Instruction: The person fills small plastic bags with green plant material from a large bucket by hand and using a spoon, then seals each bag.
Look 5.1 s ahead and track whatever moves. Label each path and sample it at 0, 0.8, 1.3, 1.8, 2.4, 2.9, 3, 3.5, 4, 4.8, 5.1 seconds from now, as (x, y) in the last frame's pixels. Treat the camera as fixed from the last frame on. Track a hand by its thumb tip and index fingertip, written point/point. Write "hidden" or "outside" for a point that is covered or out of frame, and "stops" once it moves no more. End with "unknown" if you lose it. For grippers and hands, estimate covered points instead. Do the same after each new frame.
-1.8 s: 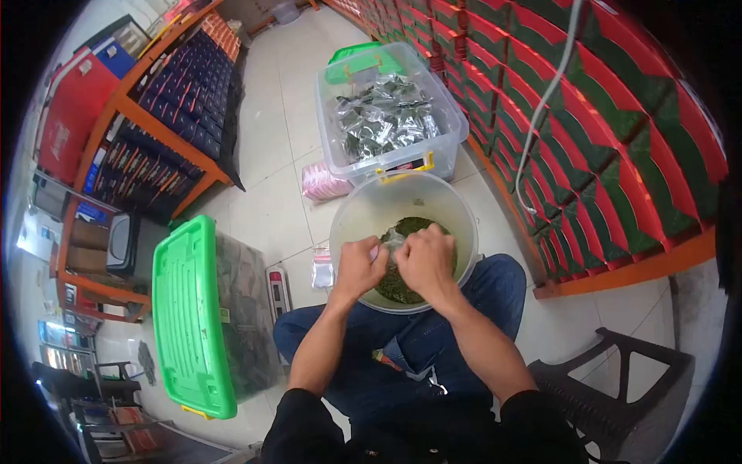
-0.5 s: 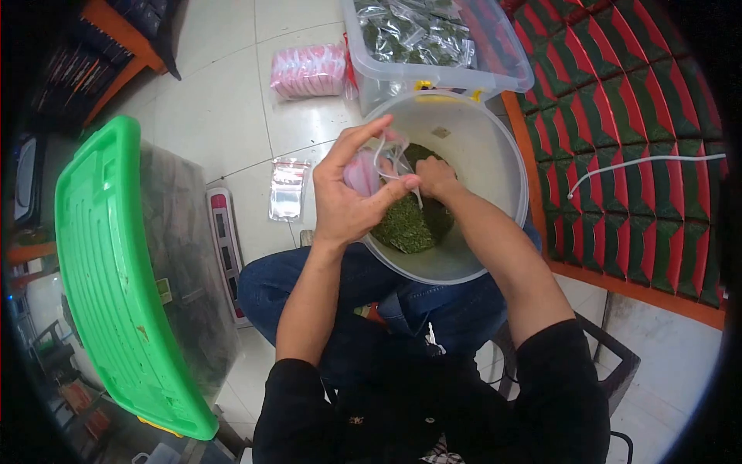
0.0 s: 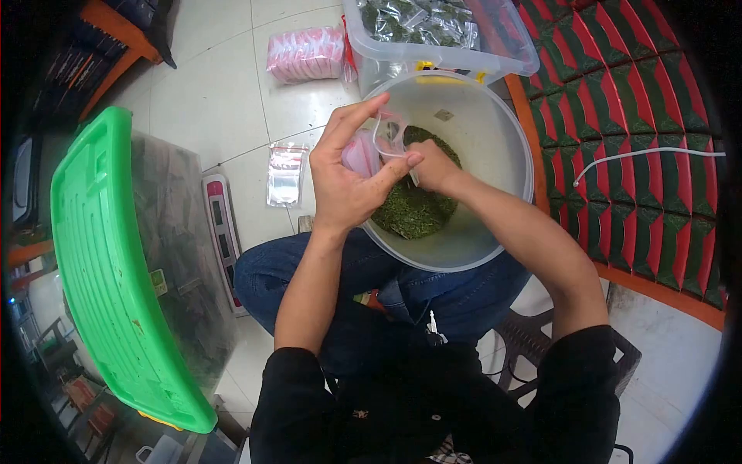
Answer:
black long-handled spoon: hidden (502, 150) (541, 125) hidden hidden hidden hidden hidden hidden hidden hidden
bunch of empty pink-striped zip bags: (359, 154) (380, 167) (399, 182) (383, 177) (384, 184) (405, 199) (404, 197) (407, 204) (414, 206) (341, 168) (359, 165)
small clear zip bag: (391, 139) (417, 155) (429, 158) (433, 168) (434, 179) hidden hidden hidden hidden hidden hidden
small clear zip bag: hidden hidden hidden hidden hidden (421, 182) (449, 151) (409, 168) (428, 167) (377, 145) (392, 142)
left hand: (412, 157)/(386, 97) (430, 171)/(403, 109) (435, 175)/(415, 122) (421, 167)/(403, 140) (424, 177)/(423, 175) (440, 219)/(430, 148) (439, 198)/(421, 128) (436, 200)/(429, 200) (430, 189)/(416, 200) (394, 169)/(363, 113) (410, 165)/(381, 108)
right hand: (408, 172)/(409, 165) (470, 165)/(462, 174) (489, 134)/(493, 126) (464, 171)/(463, 157) (449, 178)/(454, 150) (430, 166)/(425, 152) (464, 143)/(461, 133) (433, 201)/(449, 203) (455, 180)/(464, 187) (420, 158)/(422, 157) (392, 169)/(393, 170)

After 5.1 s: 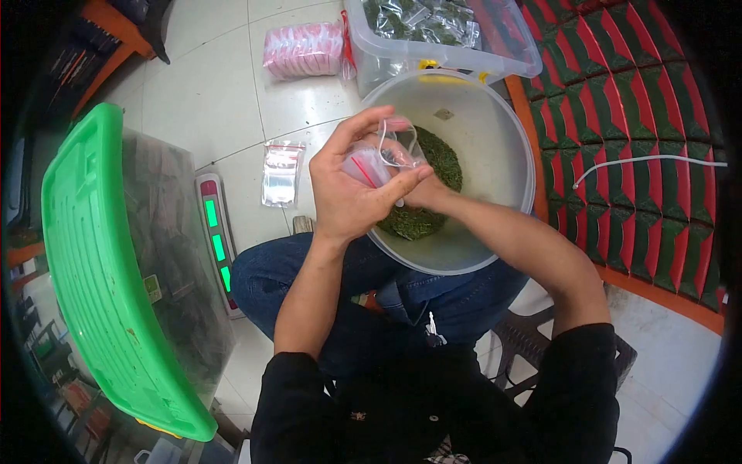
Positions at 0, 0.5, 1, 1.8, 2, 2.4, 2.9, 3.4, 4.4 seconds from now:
black long-handled spoon: hidden (439, 170) (525, 157) hidden hidden hidden hidden hidden hidden
bunch of empty pink-striped zip bags: (364, 167) (371, 171) (392, 179) (388, 183) (371, 184) (387, 191) (397, 200) (408, 208) (419, 213)
small clear zip bag: (399, 144) (410, 147) (426, 165) (420, 172) (442, 175) (442, 182) hidden hidden hidden
small clear zip bag: hidden hidden hidden hidden hidden hidden (412, 223) (442, 187) (438, 172)
left hand: (417, 168)/(389, 108) (426, 169)/(394, 117) (440, 177)/(416, 128) (436, 170)/(401, 133) (422, 172)/(404, 153) (428, 175)/(426, 177) (438, 212)/(420, 136) (445, 213)/(436, 208) (445, 200)/(430, 207)
right hand: (391, 169)/(391, 170) (420, 183)/(415, 193) (528, 148)/(517, 151) (459, 172)/(464, 150) (464, 177)/(464, 166) (445, 183)/(452, 140) (420, 196)/(419, 180) (461, 179)/(473, 171) (446, 190)/(453, 203)

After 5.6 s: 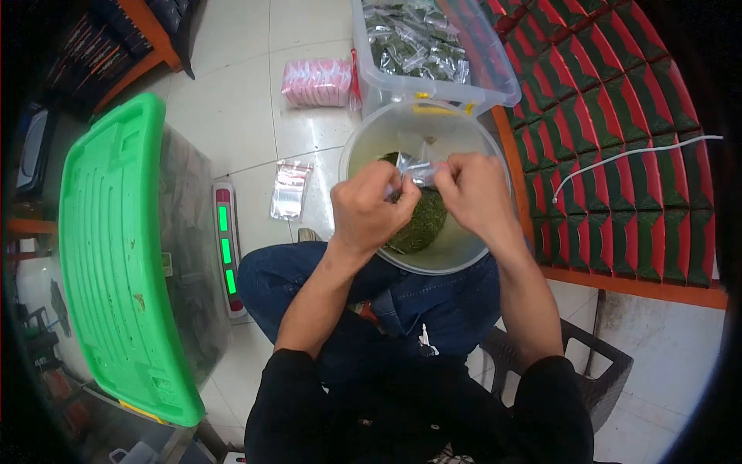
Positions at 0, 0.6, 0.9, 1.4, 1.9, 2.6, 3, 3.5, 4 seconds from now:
black long-handled spoon: hidden hidden hidden (425, 171) (520, 142) hidden hidden hidden (401, 180)
bunch of empty pink-striped zip bags: (390, 193) (344, 175) (349, 174) (368, 177) (392, 191) (380, 186) (373, 183) (403, 209) (413, 234)
small clear zip bag: (416, 172) (377, 159) (375, 152) (399, 158) (415, 176) (405, 185) (426, 182) (453, 170) hidden
left hand: (404, 181)/(395, 177) (396, 185)/(370, 128) (396, 177)/(379, 126) (420, 184)/(396, 133) (427, 190)/(408, 150) (431, 186)/(402, 154) (411, 169)/(410, 169) (427, 203)/(423, 167) (429, 250)/(444, 202)
right hand: (439, 164)/(448, 181) (402, 179)/(400, 178) (379, 174)/(375, 169) (408, 185)/(406, 193) (505, 140)/(496, 143) (432, 189)/(431, 175) (452, 176)/(456, 155) (485, 142)/(493, 125) (483, 157)/(484, 149)

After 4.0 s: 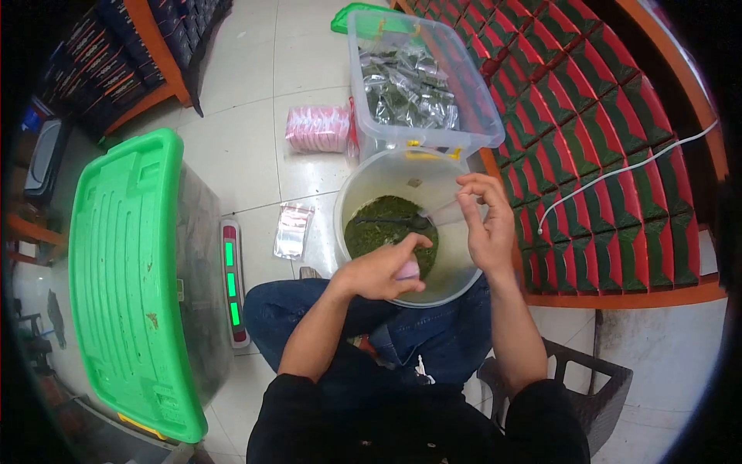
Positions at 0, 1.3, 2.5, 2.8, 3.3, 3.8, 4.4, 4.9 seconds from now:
black long-handled spoon: (392, 220) (392, 220) (430, 207) (438, 204) (471, 172) hidden hidden hidden
bunch of empty pink-striped zip bags: (406, 269) (382, 233) (357, 215) (363, 218) (385, 230) (365, 223) (374, 228) (388, 243)
small clear zip bag: (444, 210) (413, 210) (383, 194) (388, 198) (406, 207) (401, 218) (415, 224) hidden
left hand: (420, 283)/(432, 240) (402, 225)/(392, 210) (395, 210)/(375, 173) (402, 213)/(379, 175) (411, 223)/(393, 188) (402, 220)/(390, 200) (401, 220)/(399, 214) (420, 258)/(410, 209)
right hand: (464, 198)/(465, 191) (418, 212)/(430, 224) (379, 232)/(379, 241) (427, 212)/(421, 218) (441, 184)/(443, 179) (421, 214)/(418, 199) (427, 218)/(432, 193) (413, 217)/(409, 211)

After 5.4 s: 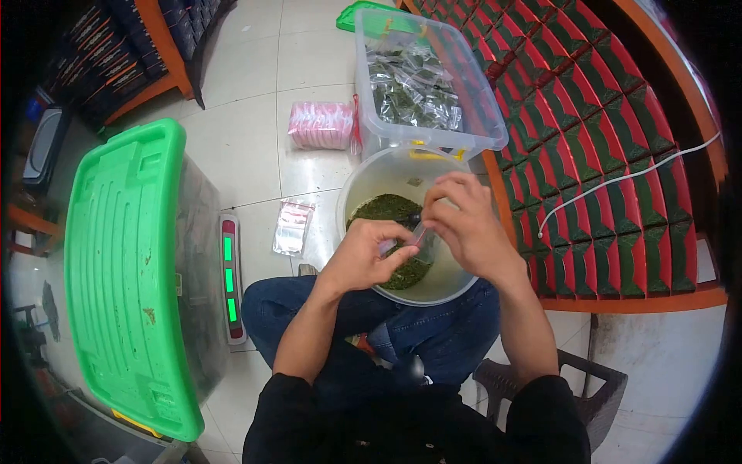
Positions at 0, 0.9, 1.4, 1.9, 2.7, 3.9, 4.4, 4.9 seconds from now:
black long-handled spoon: (397, 220) (397, 220) hidden hidden hidden (472, 182) hidden hidden
bunch of empty pink-striped zip bags: (388, 246) (396, 254) hidden hidden (336, 204) hidden (373, 222) (366, 227)
small clear zip bag: (422, 241) (409, 229) (419, 222) (397, 219) (361, 190) (402, 214) (404, 215) (413, 221)
left hand: (420, 260)/(417, 239) (423, 264)/(406, 264) (410, 230)/(400, 239) (407, 239)/(405, 203) (385, 210)/(360, 169) (416, 222)/(397, 189) (410, 217)/(396, 197) (399, 211)/(402, 207)
right hand: (432, 226)/(431, 215) (423, 245)/(426, 259) (430, 227)/(437, 236) (408, 214)/(419, 224) (375, 220)/(371, 217) (448, 188)/(447, 182) (429, 214)/(426, 205) (428, 218)/(432, 195)

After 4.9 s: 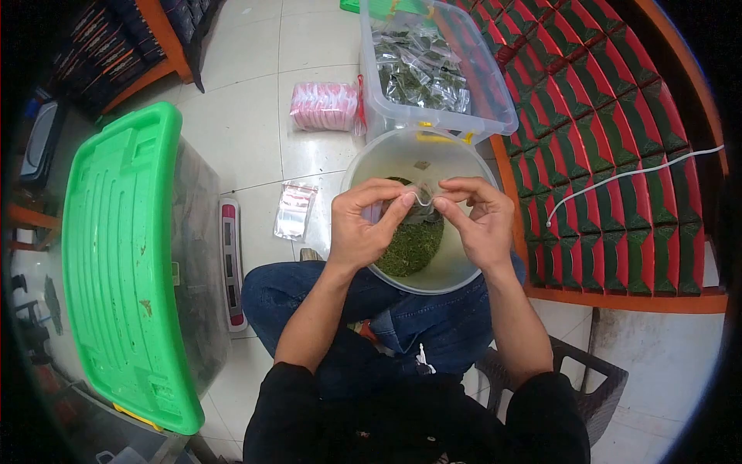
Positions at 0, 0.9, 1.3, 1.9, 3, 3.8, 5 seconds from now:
black long-handled spoon: hidden (396, 205) (396, 205) (396, 205) (396, 205) (396, 205) (426, 211)
bunch of empty pink-striped zip bags: (371, 212) (403, 241) (411, 259) (406, 234) (406, 231) (345, 196) (369, 195)
small clear zip bag: (421, 206) (460, 123) hidden hidden hidden hidden hidden
small clear zip bag: hidden hidden (441, 199) (427, 213) (425, 210) (371, 185) (399, 186)
left hand: (407, 196)/(410, 191) (423, 250)/(429, 206) (424, 270)/(432, 225) (429, 240)/(421, 241) (423, 226)/(416, 228) (390, 196)/(375, 162) (411, 205)/(391, 166)
right hand: (437, 203)/(441, 179) (485, 138)/(495, 121) (462, 185)/(459, 176) (438, 214)/(445, 214) (427, 222)/(432, 231) (399, 158)/(404, 171) (421, 223)/(416, 233)

